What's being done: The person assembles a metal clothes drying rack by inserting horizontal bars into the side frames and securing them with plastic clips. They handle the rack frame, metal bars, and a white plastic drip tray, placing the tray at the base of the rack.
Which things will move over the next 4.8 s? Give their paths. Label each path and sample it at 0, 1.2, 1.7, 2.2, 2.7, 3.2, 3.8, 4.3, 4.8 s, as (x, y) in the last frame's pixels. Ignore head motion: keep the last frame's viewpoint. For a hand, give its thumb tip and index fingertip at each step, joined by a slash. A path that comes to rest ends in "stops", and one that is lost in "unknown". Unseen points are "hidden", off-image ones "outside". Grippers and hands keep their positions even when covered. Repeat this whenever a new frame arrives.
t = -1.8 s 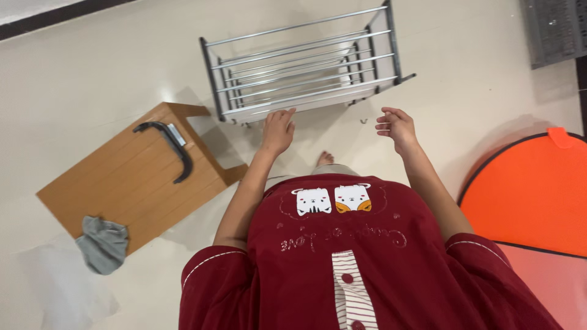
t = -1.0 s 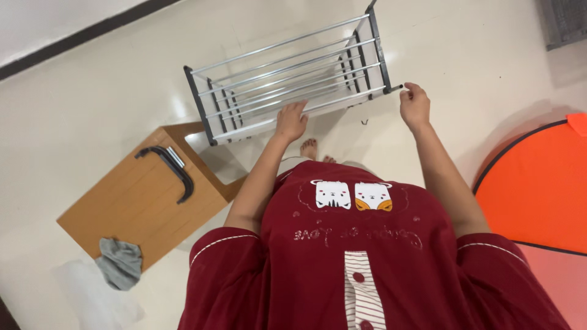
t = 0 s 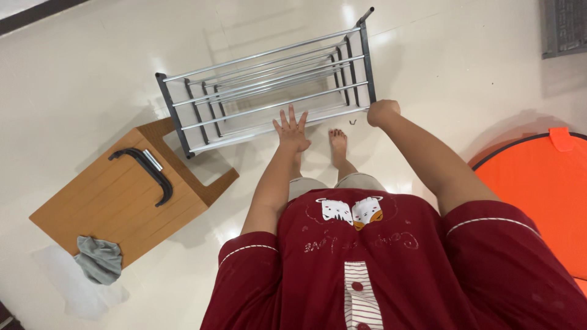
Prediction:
metal rack with white panels: (268, 90) (273, 96) (276, 99) (276, 102) (276, 101) (271, 105) (267, 111) (269, 107) (263, 101)
right hand: (380, 118)/(379, 118) (377, 113)/(377, 114) (371, 118)/(380, 117) (376, 115)/(381, 114) (373, 111)/(387, 116) (377, 114)/(384, 113) (376, 102)/(387, 111) (389, 107)/(390, 103) (395, 117)/(399, 111)

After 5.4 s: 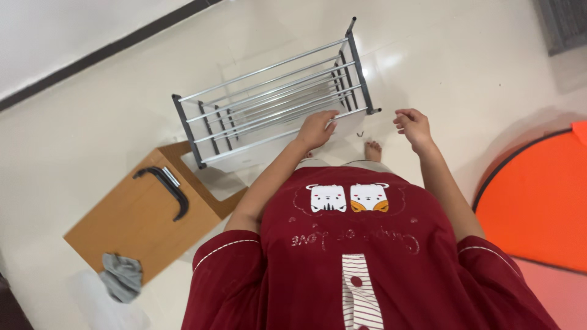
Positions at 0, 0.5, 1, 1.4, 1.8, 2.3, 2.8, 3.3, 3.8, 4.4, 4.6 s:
metal rack with white panels: (273, 103) (269, 113) (274, 119) (264, 107) (262, 100) (266, 96) (261, 98) (281, 89) (289, 85) (285, 91) (283, 91)
short metal tube: (376, 111) (368, 108) (366, 104) (359, 92) (359, 96) (361, 94) (357, 90) (378, 93) (393, 93) stops
left hand: (334, 124)/(338, 113) (369, 118)/(369, 111) (367, 110)/(367, 111) (367, 102)/(362, 98) (363, 106)/(363, 105) (355, 97)/(352, 101) (362, 102)/(361, 97) (359, 106)/(350, 93) (350, 122)/(352, 94) (351, 129)/(353, 96) (353, 129)/(352, 97)
right hand: (400, 116)/(396, 113) (416, 91)/(410, 91) (423, 93)/(418, 93) (424, 90)/(418, 91) (422, 90)/(416, 91) (422, 88)/(416, 89) (421, 86)/(414, 88) (387, 78)/(384, 88) (382, 91)/(380, 96) (398, 106)/(399, 109) (394, 107)/(394, 107)

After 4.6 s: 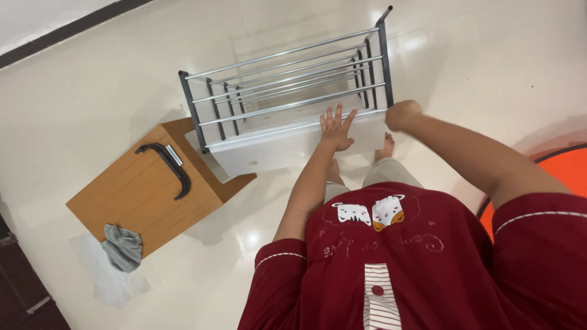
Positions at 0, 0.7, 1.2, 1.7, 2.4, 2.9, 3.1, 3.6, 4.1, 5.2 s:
metal rack with white panels: (288, 95) (290, 93) (290, 95) (293, 86) (295, 78) (295, 66) (295, 64) (299, 56) (304, 48) (298, 51)
short metal tube: (396, 112) (399, 108) (398, 112) (407, 95) (414, 76) (414, 65) (415, 62) (432, 40) (439, 28) (426, 37)
left hand: (352, 141)/(355, 109) (356, 143)/(358, 107) (355, 146)/(359, 108) (347, 114)/(351, 108) (356, 98)/(361, 86) (354, 90)/(361, 71) (354, 86)/(365, 69) (362, 80)/(375, 54) (372, 76)/(378, 46) (374, 77)/(371, 48)
right hand: (398, 123)/(399, 123) (396, 118)/(397, 116) (411, 127)/(411, 122) (406, 105)/(406, 104) (412, 79)/(412, 83) (418, 79)/(415, 78) (425, 75)/(424, 73) (424, 44)/(439, 31) (426, 29)/(439, 33) (411, 44)/(431, 45)

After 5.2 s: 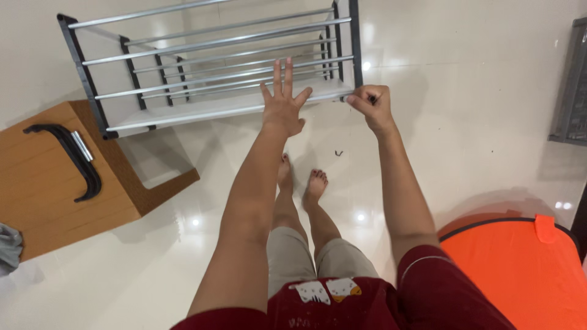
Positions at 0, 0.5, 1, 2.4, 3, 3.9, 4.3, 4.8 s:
metal rack with white panels: (220, 64) (220, 63) (223, 65) (219, 88) (195, 99) (202, 110) (202, 110) (210, 122)
short metal tube: (367, 98) (366, 99) (367, 100) (345, 125) (321, 144) (313, 172) (313, 172) (325, 148)
left hand: (303, 122)/(309, 89) (295, 121)/(311, 88) (300, 124)/(312, 90) (304, 132)/(306, 110) (319, 143)/(327, 119) (293, 169)/(295, 153) (334, 172)/(334, 161) (330, 145)/(327, 147)
right hand: (350, 100)/(370, 108) (350, 99)/(370, 108) (361, 83)/(369, 106) (354, 115)/(351, 127) (318, 139)/(313, 137) (354, 136)/(351, 134) (373, 150)/(366, 147) (400, 155)/(391, 151)

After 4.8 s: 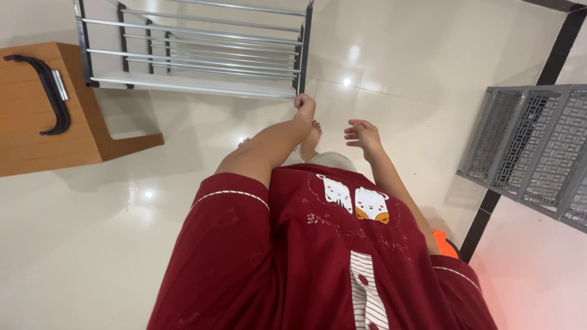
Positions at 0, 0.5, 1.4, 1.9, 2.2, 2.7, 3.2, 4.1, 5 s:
metal rack with white panels: (194, 46) (194, 48) (223, 38) (224, 32) (220, 31) (212, 19) (223, 32) (220, 24) (307, 44)
short metal tube: (301, 99) (299, 98) (317, 105) (316, 101) (316, 101) (315, 102) (331, 93) (324, 94) (293, 97)
left hand: (298, 111)/(296, 110) (308, 119)/(307, 107) (276, 116)/(296, 89) (286, 117)/(297, 90) (289, 114)/(295, 87) (293, 104)/(293, 87) (302, 102)/(309, 80) (296, 101)/(303, 80) (291, 113)/(293, 98)
right hand: (357, 126)/(350, 123) (354, 133)/(347, 129) (324, 113)/(326, 108) (317, 110)/(319, 112) (312, 104)/(313, 104) (309, 104)/(311, 103) (341, 112)/(340, 107) (339, 121)/(333, 117) (322, 86)/(298, 85)

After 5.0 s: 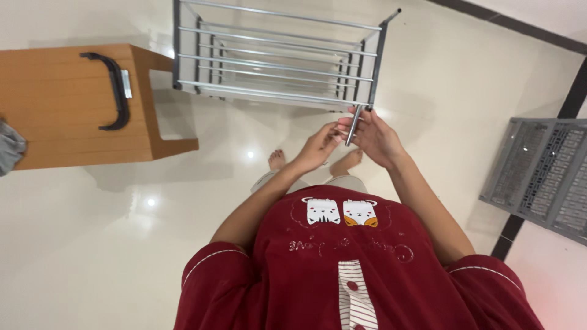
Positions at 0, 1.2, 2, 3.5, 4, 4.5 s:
short metal tube: (353, 126) (335, 143) (207, 120) (178, 83) (179, 77) (164, 83)
left hand: (341, 137)/(341, 122) (328, 152)/(328, 150) (218, 130)/(217, 126) (195, 99)/(190, 98) (198, 93)/(185, 93) (221, 117)/(218, 110)
right hand: (374, 110)/(348, 110) (352, 130)/(344, 118) (240, 111)/(235, 106) (238, 120)/(233, 119) (246, 123)/(242, 122) (269, 110)/(262, 109)

